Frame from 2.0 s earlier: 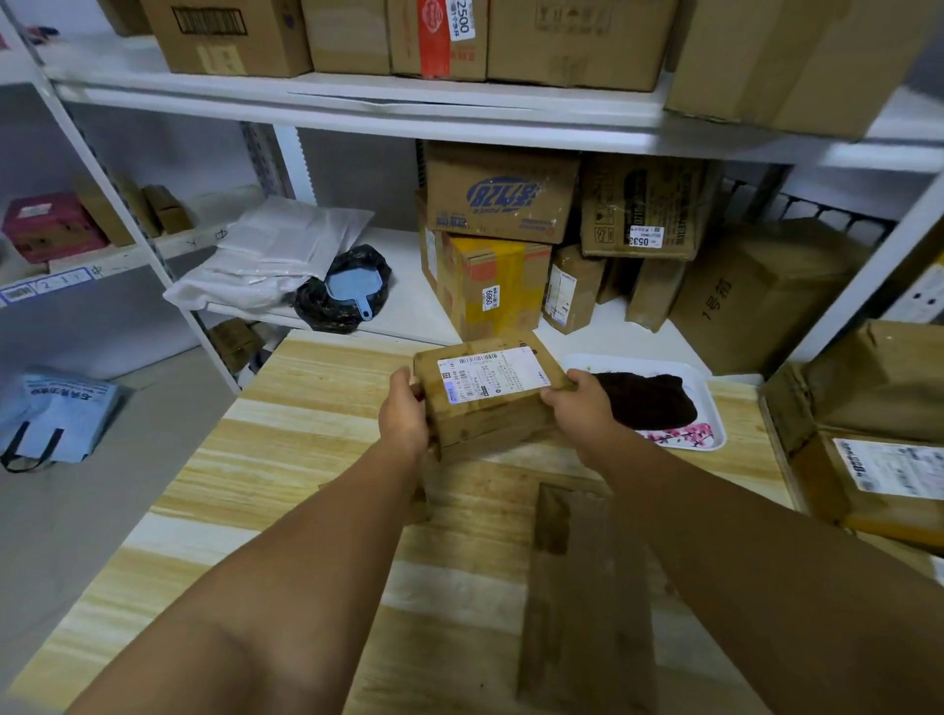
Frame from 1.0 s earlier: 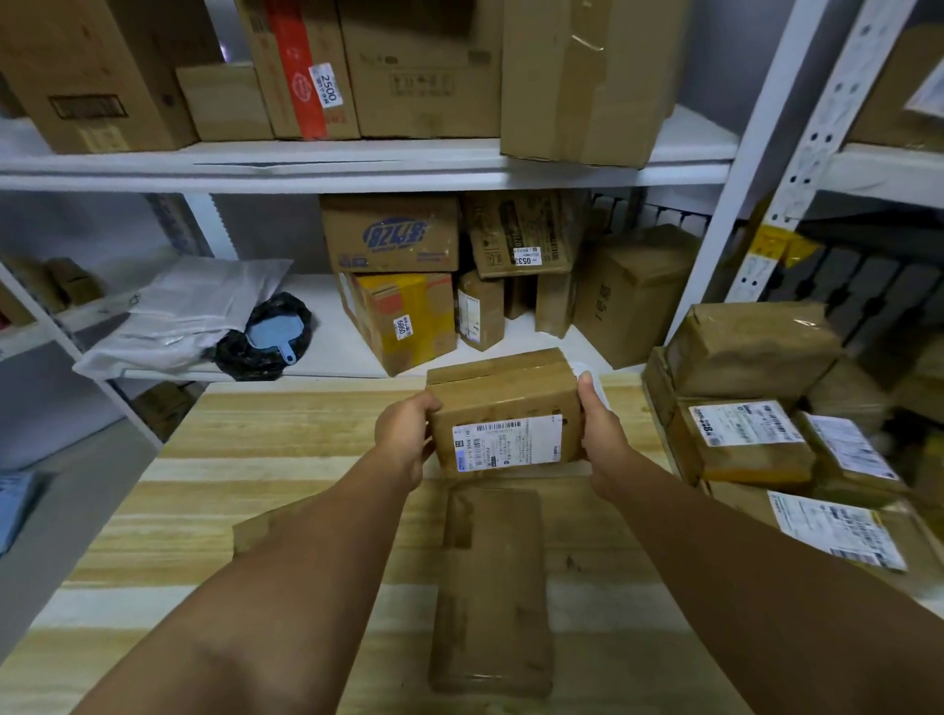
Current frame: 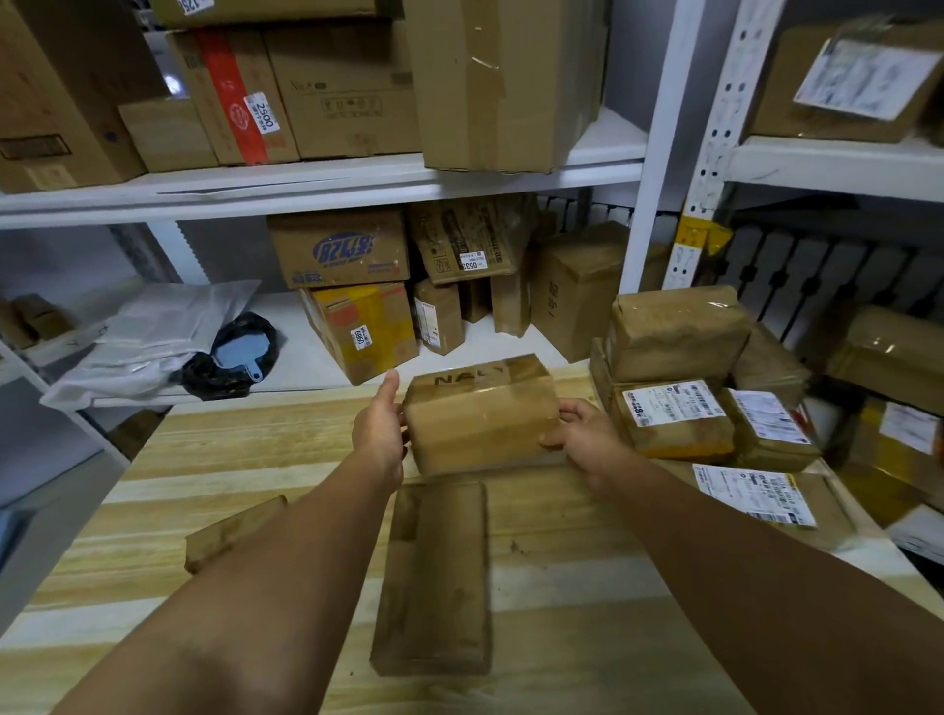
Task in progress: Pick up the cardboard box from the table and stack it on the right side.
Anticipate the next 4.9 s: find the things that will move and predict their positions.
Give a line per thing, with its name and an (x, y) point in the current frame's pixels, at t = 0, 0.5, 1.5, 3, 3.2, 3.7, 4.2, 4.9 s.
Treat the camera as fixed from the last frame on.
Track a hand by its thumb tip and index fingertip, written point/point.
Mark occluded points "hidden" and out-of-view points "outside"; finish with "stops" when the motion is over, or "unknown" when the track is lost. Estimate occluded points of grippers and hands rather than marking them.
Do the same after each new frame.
cardboard box printed NALY: (482, 416) (508, 408) (669, 388) (679, 393) (700, 388) stops
long flat cardboard box: (434, 575) (434, 575) (434, 575) (434, 575) (434, 575) (431, 579) (438, 573) (444, 508)
left hand: (397, 371)/(415, 403) (447, 418)/(449, 399) (649, 382)/(642, 385) (612, 367)/(567, 367) (552, 393)/(518, 397) (397, 495)/(370, 491) (410, 552)/(411, 563) (439, 499)/(405, 475)
right hand: (540, 446)/(544, 411) (549, 442)/(570, 414) (735, 376)/(743, 375) (670, 351)/(679, 327) (583, 378)/(592, 356) (455, 507)/(475, 485) (458, 556)/(464, 542) (428, 482)/(441, 499)

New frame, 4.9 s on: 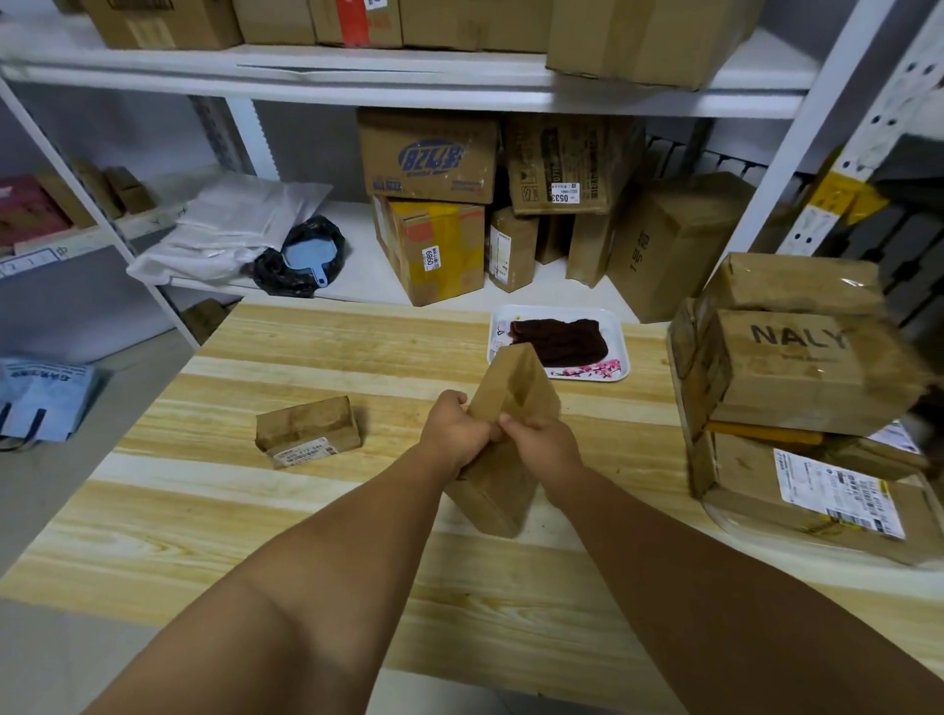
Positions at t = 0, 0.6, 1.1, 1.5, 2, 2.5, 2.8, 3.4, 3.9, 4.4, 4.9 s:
long flat cardboard box: (504, 439) (528, 420) (565, 404) (587, 368) (585, 325) (659, 308) (677, 297) (740, 309) (734, 303) (733, 307) (770, 296)
left hand: (506, 429)/(472, 400) (516, 413)/(518, 410) (553, 383)/(542, 407) (638, 307)/(615, 338) (677, 290)/(618, 297) (732, 252)/(704, 269) (726, 231)/(699, 246) (797, 235)/(740, 259) (785, 222)/(764, 263) (777, 234)/(742, 271) (602, 235)/(587, 273)
right hand: (497, 410)/(504, 430) (547, 407)/(557, 415) (588, 383)/(597, 390) (601, 378)/(624, 360) (674, 332)/(676, 318) (848, 295)/(841, 309) (870, 291)/(874, 321) (940, 312)/(943, 345) (884, 309)/(896, 327) (893, 292)/(902, 280) (662, 294)/(661, 281)

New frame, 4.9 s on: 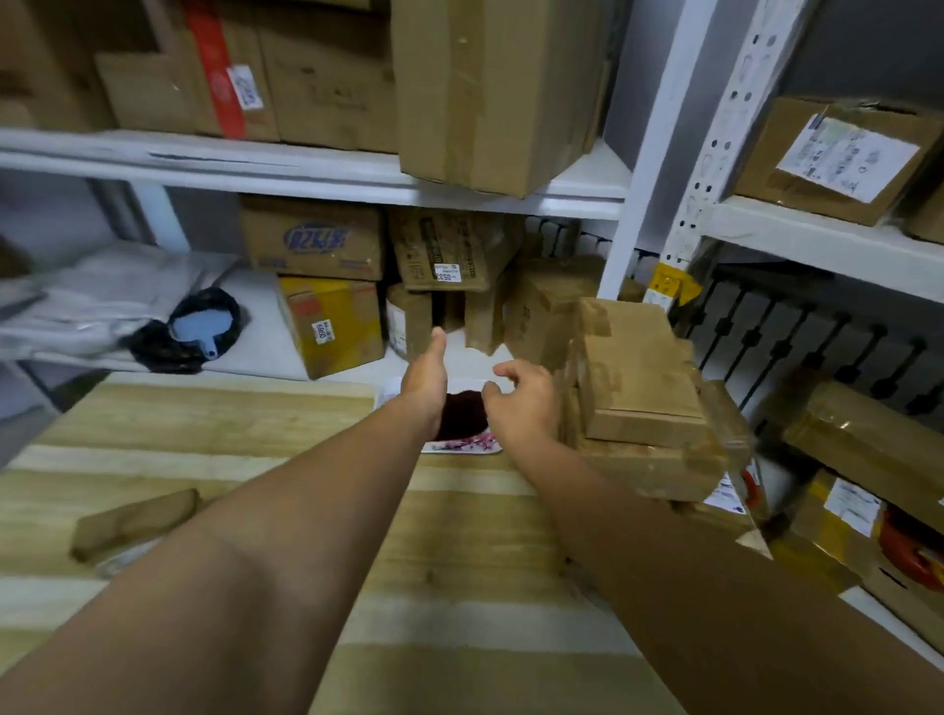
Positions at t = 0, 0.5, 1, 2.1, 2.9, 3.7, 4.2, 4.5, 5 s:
small cardboard box with white label: (136, 531) (136, 531) (144, 530) (242, 475) (419, 476) (561, 527) (575, 552) (593, 553) (619, 532)
left hand: (440, 324)/(441, 355) (181, 414)/(213, 446) (35, 489)/(62, 510) (202, 469)/(202, 483) (393, 473)/(387, 480) (528, 496)/(510, 514) (543, 529)/(529, 551) (560, 523)/(548, 546) (598, 517)/(587, 523)
right hand: (491, 379)/(493, 366) (253, 458)/(261, 444) (200, 505)/(208, 488) (254, 487)/(265, 464) (437, 490)/(452, 458) (599, 506)/(609, 509) (608, 521)/(633, 531) (631, 533)/(646, 523) (671, 521)/(670, 515)

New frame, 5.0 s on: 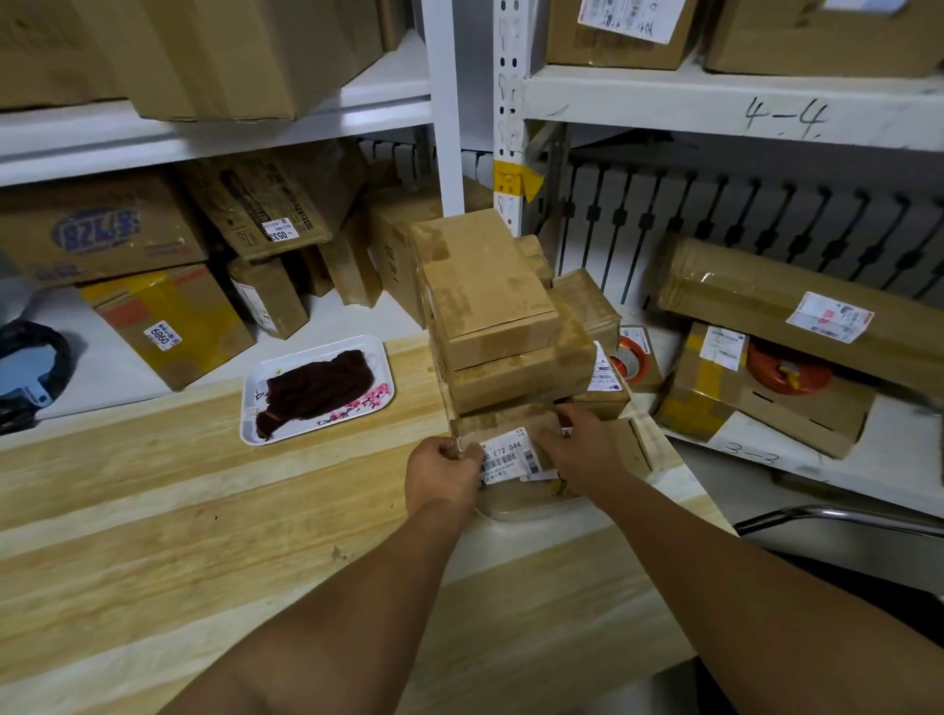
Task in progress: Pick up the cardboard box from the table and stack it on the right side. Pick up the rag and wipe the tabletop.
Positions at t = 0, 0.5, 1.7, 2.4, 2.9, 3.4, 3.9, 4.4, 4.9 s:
dark maroon rag: (314, 389) (314, 389) (314, 389) (314, 389) (310, 382) (298, 379) (276, 489) (164, 526) (369, 461)
left hand: (475, 442)/(464, 451) (480, 436)/(465, 446) (273, 465)/(257, 462) (273, 434)/(273, 428) (297, 409)/(286, 379) (278, 401)/(271, 396) (250, 541)/(259, 485) (144, 558)/(145, 518) (364, 493)/(362, 474)
right hand: (540, 423)/(542, 417) (535, 429)/(538, 424) (331, 461)/(331, 448) (318, 417)/(322, 404) (329, 394)/(328, 351) (318, 387)/(318, 365) (282, 503)/(297, 461) (151, 551)/(149, 513) (370, 451)/(371, 439)

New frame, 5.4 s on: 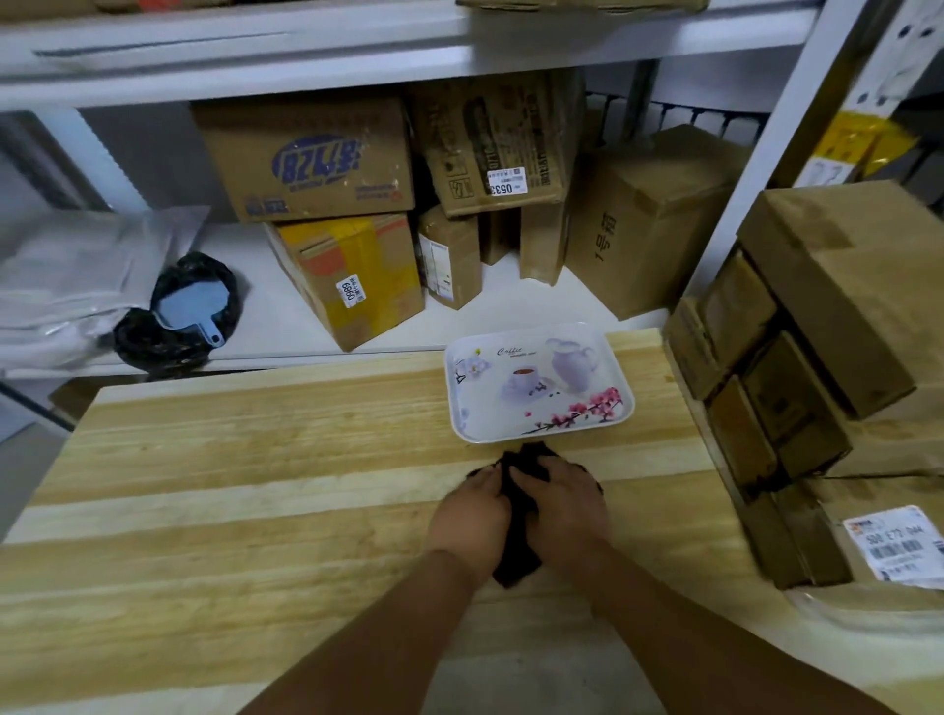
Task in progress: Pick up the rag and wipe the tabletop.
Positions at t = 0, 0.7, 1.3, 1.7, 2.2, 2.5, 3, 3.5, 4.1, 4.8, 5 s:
dark maroon rag: (521, 509) (403, 522) (352, 516) (359, 423) (213, 484) (342, 412) (204, 441) (350, 403) (332, 439) (387, 437) (377, 447)
left hand: (502, 492)/(506, 452) (362, 545)/(368, 501) (355, 572)/(347, 512) (341, 432)/(339, 404) (200, 533)/(190, 480) (335, 440)/(332, 393) (185, 489)/(179, 441) (355, 434)/(354, 401) (334, 484)/(330, 449) (391, 474)/(392, 445) (380, 485)/(383, 463)
right hand: (520, 499)/(506, 458) (379, 499)/(383, 475) (345, 539)/(332, 526) (359, 415)/(356, 398) (222, 503)/(190, 468) (343, 409)/(345, 396) (195, 483)/(181, 436) (358, 401)/(365, 391) (346, 469)/(344, 448) (409, 475)/(398, 447) (388, 484)/(391, 463)

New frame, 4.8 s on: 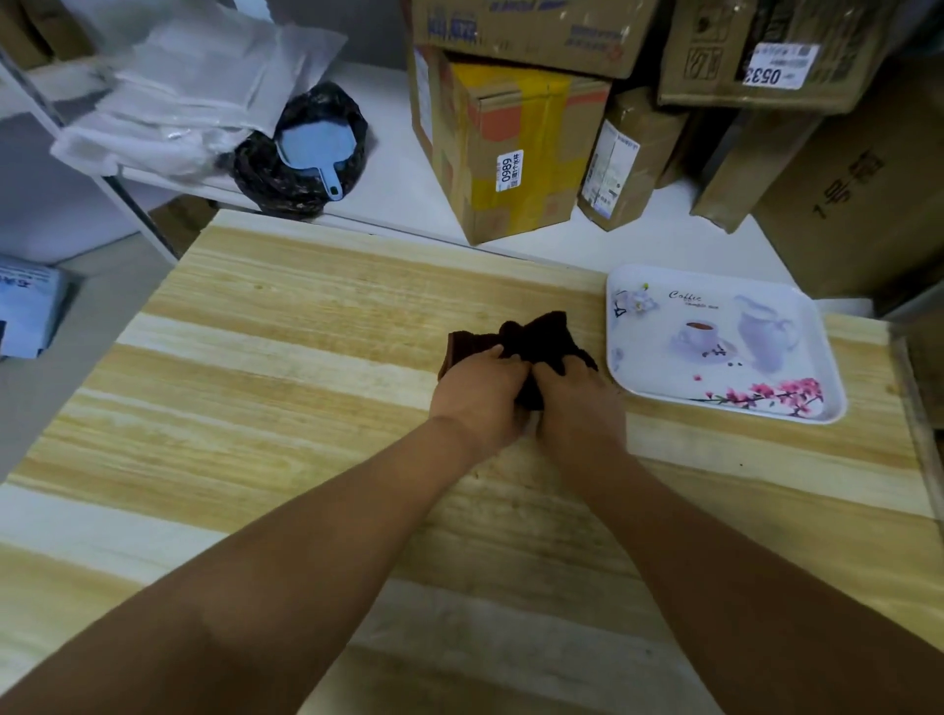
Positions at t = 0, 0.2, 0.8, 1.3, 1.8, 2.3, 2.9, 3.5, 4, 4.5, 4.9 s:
dark maroon rag: (527, 354) (516, 362) (439, 426) (574, 460) (410, 476) (632, 461) (714, 450) (654, 475) (770, 469) (689, 457) (824, 482)
left hand: (526, 397)/(529, 364) (513, 405)/(517, 381) (430, 492)/(446, 460) (556, 502)/(564, 489) (400, 530)/(411, 516) (609, 529)/(643, 459) (700, 516)/(724, 463) (613, 558)/(625, 532) (748, 548)/(764, 487) (684, 531)/(684, 470) (799, 559)/(797, 530)
right hand: (546, 405)/(537, 369) (523, 408)/(527, 385) (469, 478)/(451, 434) (577, 483)/(584, 473) (429, 529)/(428, 502) (655, 504)/(651, 466) (745, 484)/(735, 465) (620, 535)/(614, 493) (774, 538)/(794, 482) (709, 482)/(700, 440) (825, 536)/(818, 499)

